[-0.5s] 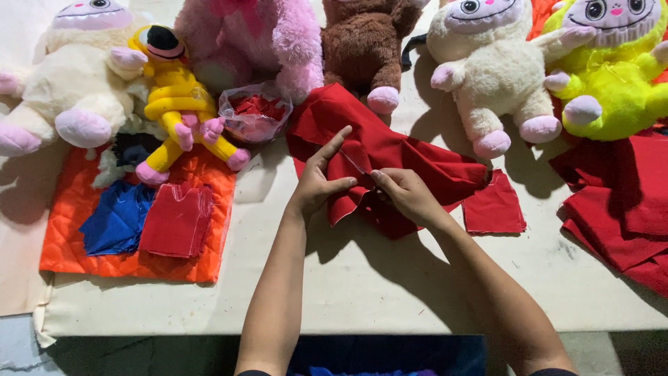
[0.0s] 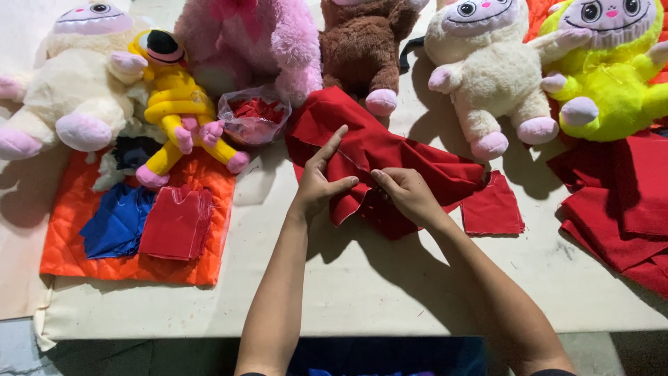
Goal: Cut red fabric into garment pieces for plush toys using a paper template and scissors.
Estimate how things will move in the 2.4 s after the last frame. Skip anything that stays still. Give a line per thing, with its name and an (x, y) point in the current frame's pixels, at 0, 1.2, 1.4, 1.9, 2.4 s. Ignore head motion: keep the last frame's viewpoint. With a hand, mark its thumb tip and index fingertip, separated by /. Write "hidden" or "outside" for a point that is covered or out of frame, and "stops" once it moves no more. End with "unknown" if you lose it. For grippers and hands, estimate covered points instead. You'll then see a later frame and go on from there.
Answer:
left hand: (355, 179)/(340, 124) (366, 185)/(354, 127) (363, 184)/(349, 125) (363, 184)/(348, 124) (371, 190)/(358, 130)

